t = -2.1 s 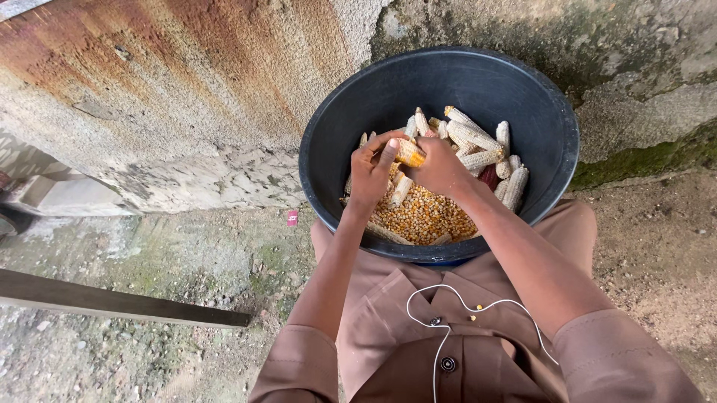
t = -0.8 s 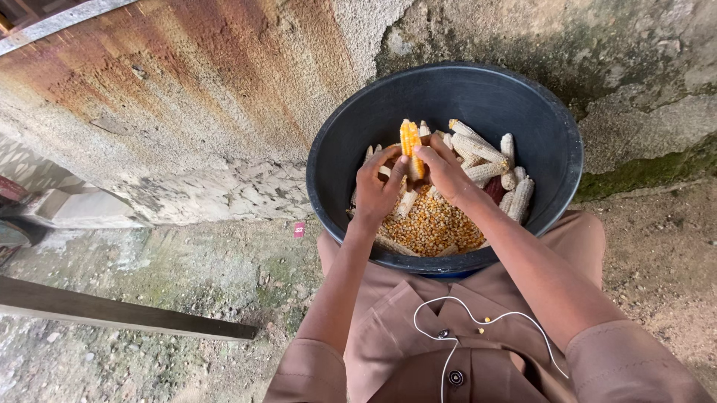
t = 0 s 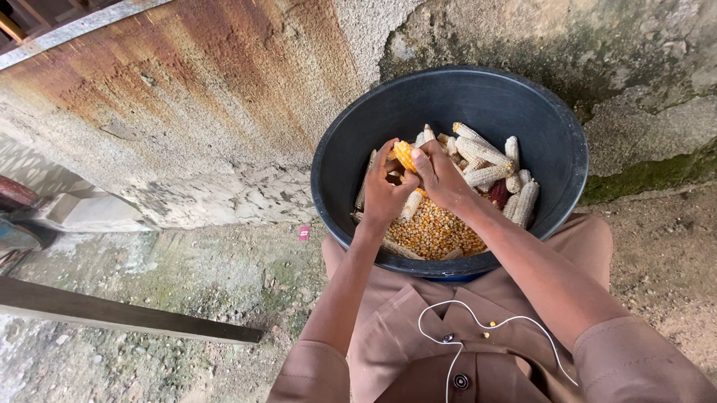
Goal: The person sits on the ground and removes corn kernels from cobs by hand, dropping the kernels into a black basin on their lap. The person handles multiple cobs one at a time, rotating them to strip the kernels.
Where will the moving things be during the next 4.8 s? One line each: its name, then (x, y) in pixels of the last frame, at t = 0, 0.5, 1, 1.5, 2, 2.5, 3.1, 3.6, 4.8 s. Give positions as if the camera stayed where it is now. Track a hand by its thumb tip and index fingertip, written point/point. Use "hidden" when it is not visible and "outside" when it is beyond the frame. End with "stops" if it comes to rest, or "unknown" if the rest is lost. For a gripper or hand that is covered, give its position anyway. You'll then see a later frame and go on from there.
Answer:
left hand: (410, 175)/(396, 141) (413, 174)/(397, 139) (407, 176)/(393, 142) (392, 162)/(381, 148) (408, 173)/(407, 158) (400, 173)/(396, 154) (392, 172)/(394, 152) (401, 172)/(403, 156) (399, 171)/(397, 152)
right hand: (417, 153)/(414, 159) (422, 150)/(417, 161) (418, 151)/(417, 161) (418, 154)/(419, 166) (415, 156)/(415, 166) (419, 154)/(419, 167) (417, 157)/(418, 174) (417, 154)/(419, 169) (418, 154)/(420, 168)

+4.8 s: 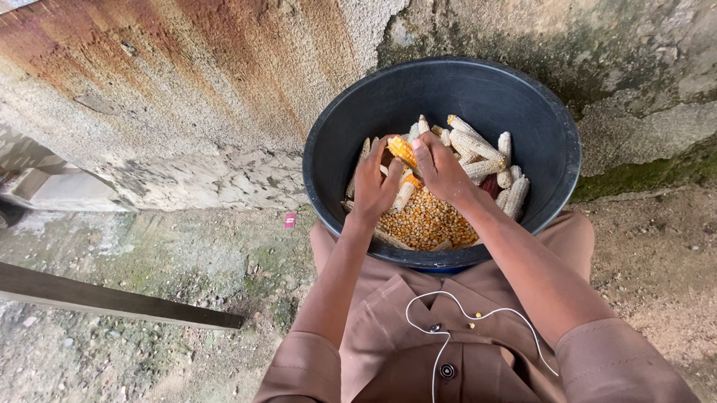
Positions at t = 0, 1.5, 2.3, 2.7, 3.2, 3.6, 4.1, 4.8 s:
left hand: (396, 159)/(395, 140) (394, 154)/(387, 136) (394, 154)/(392, 140) (389, 154)/(392, 145) (391, 154)/(395, 135) (383, 152)/(387, 139) stops

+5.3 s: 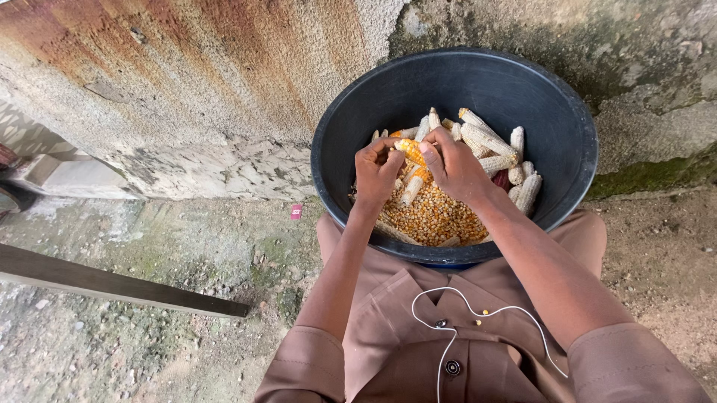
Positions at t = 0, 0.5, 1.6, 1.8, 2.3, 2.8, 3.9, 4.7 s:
left hand: (399, 149)/(407, 144) (402, 150)/(410, 139) (404, 154)/(406, 136) (406, 151)/(408, 135) (414, 154)/(414, 135) (402, 153)/(411, 134) (408, 155)/(415, 135) (412, 158)/(414, 137)

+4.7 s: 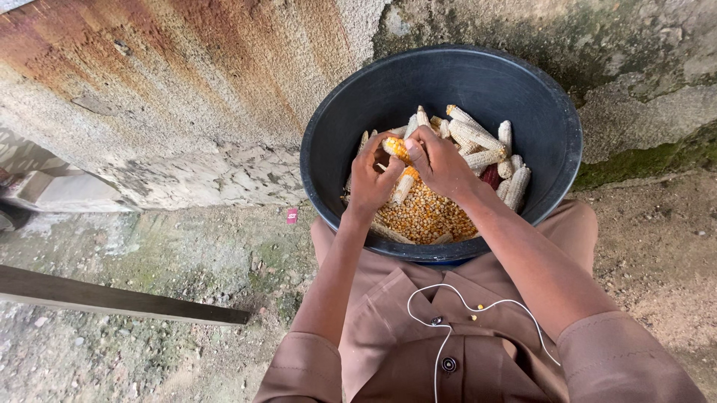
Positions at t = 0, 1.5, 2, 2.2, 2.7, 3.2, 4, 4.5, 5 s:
left hand: (396, 160)/(397, 139) (396, 162)/(398, 138) (403, 160)/(399, 136) (404, 161)/(402, 140) (403, 165)/(399, 137) (402, 161)/(399, 142) (418, 163)/(397, 129) (405, 162)/(397, 131) (410, 162)/(402, 140)
right hand: (408, 145)/(411, 154) (409, 145)/(411, 155) (409, 144)/(412, 152) (410, 145)/(413, 153) (410, 142)/(410, 151) (411, 142)/(415, 153) (418, 135)/(413, 152) stops

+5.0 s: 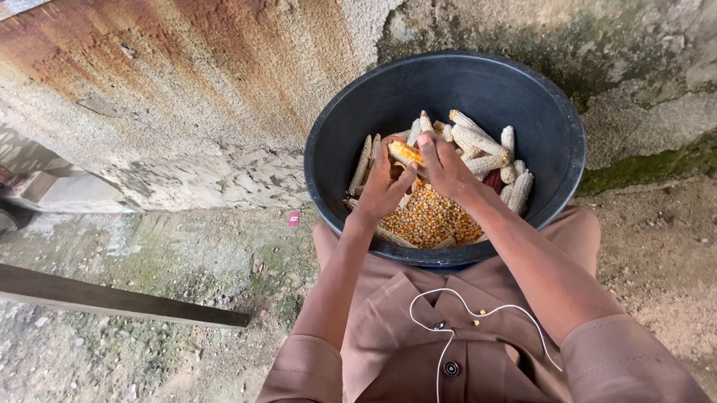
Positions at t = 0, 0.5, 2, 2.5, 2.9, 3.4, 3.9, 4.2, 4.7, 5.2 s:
left hand: (414, 166)/(406, 144) (399, 169)/(395, 146) (405, 158)/(402, 132) (403, 159)/(401, 133) (401, 161)/(404, 133) (414, 156)/(395, 130) (414, 163)/(408, 114) (410, 166)/(410, 119) (409, 164)/(407, 116) (409, 170)/(412, 122)
right hand: (425, 137)/(415, 157) (416, 144)/(414, 161) (433, 138)/(411, 133) (432, 137)/(410, 133) (434, 148)/(414, 133) (428, 127)/(417, 130) (429, 137)/(417, 131) (421, 143)/(411, 138) (423, 141)/(414, 136) (425, 147)/(416, 143)

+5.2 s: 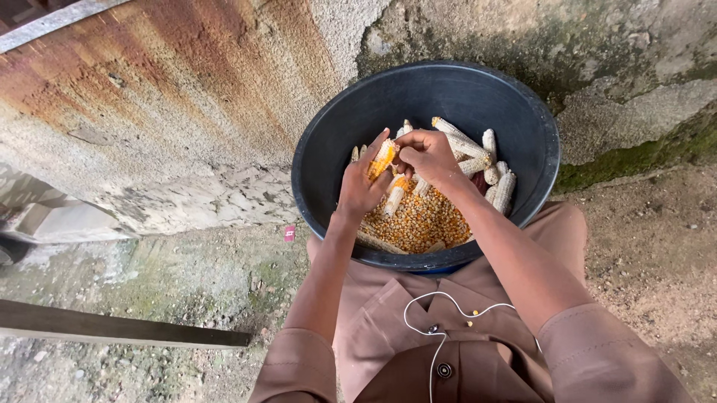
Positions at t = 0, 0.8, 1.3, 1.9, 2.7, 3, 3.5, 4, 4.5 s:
right hand: (401, 152)/(393, 148) (401, 151)/(392, 147) (394, 150)/(388, 146) (394, 155)/(389, 147) (394, 157)/(386, 142) (393, 158)/(386, 144) stops

